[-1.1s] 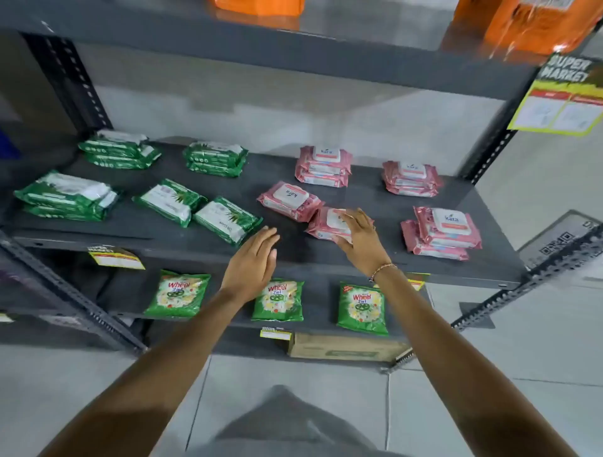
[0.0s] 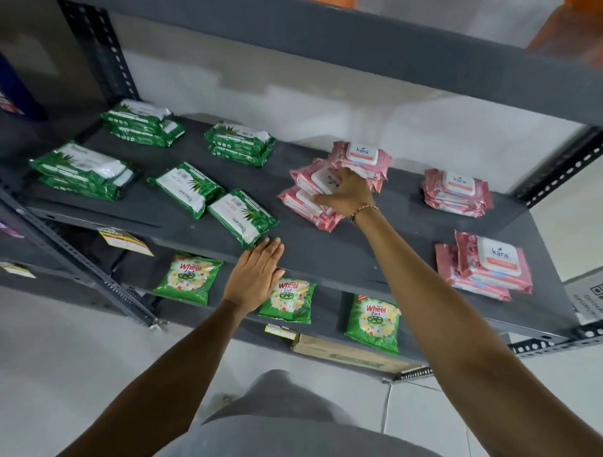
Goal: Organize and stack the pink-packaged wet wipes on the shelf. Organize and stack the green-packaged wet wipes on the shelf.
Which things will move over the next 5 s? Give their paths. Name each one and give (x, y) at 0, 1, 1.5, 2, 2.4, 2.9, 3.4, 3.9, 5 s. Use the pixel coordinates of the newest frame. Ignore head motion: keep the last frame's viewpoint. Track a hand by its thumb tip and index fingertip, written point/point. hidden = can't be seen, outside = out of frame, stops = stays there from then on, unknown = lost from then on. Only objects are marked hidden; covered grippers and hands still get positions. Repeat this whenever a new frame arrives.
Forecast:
pink wet wipes pack: (318, 179) (342, 209) (342, 208) (356, 223) stops
pink wet wipes pack: (309, 207) (340, 232) (344, 232) (353, 249) (354, 250) (348, 248) stops
green wet wipes pack: (243, 218) (243, 218) (243, 218) (243, 218) (243, 218) (243, 218) (236, 214) (179, 168) (194, 180)
green wet wipes pack: (187, 188) (187, 188) (187, 188) (187, 188) (187, 188) (187, 188) (187, 188) (187, 188) (208, 201)
left hand: (280, 268)/(275, 248) (320, 196)/(304, 206) (330, 206)/(332, 223) (339, 218)/(337, 229) (341, 214)/(335, 231) (179, 205)/(178, 201) (147, 239)/(150, 219) (150, 237)/(151, 222) (166, 178)/(149, 192)
right hand: (312, 199)/(333, 177) (354, 202)/(374, 206) (359, 199)/(361, 221) (375, 220)/(375, 240) (374, 222)/(374, 241) (270, 206)/(271, 202) (223, 231)/(255, 197) (164, 188)/(195, 162) (203, 151)/(236, 157)

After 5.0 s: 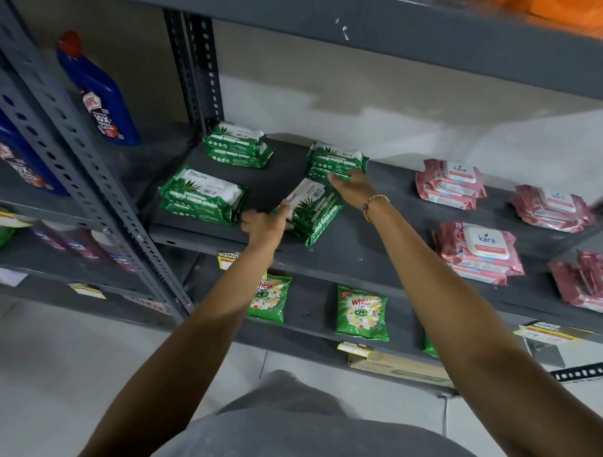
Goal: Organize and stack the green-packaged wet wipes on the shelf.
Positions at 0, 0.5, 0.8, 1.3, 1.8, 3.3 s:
green wet wipes pack: (308, 202) (321, 209) (323, 210) (323, 216) stops
green wet wipes pack: (318, 222) (317, 232) (319, 234) (319, 240) (323, 241) (328, 242)
left hand: (288, 202)/(260, 214) (302, 194)/(287, 206) (305, 194)/(281, 202) (307, 206)/(288, 211) (310, 207)/(298, 214) (354, 201)/(335, 182)
right hand: (326, 174)/(345, 178) (332, 212)/(343, 227) (338, 210)/(345, 225) (339, 218)/(347, 228) (343, 219)/(348, 229) (472, 225)/(470, 232)

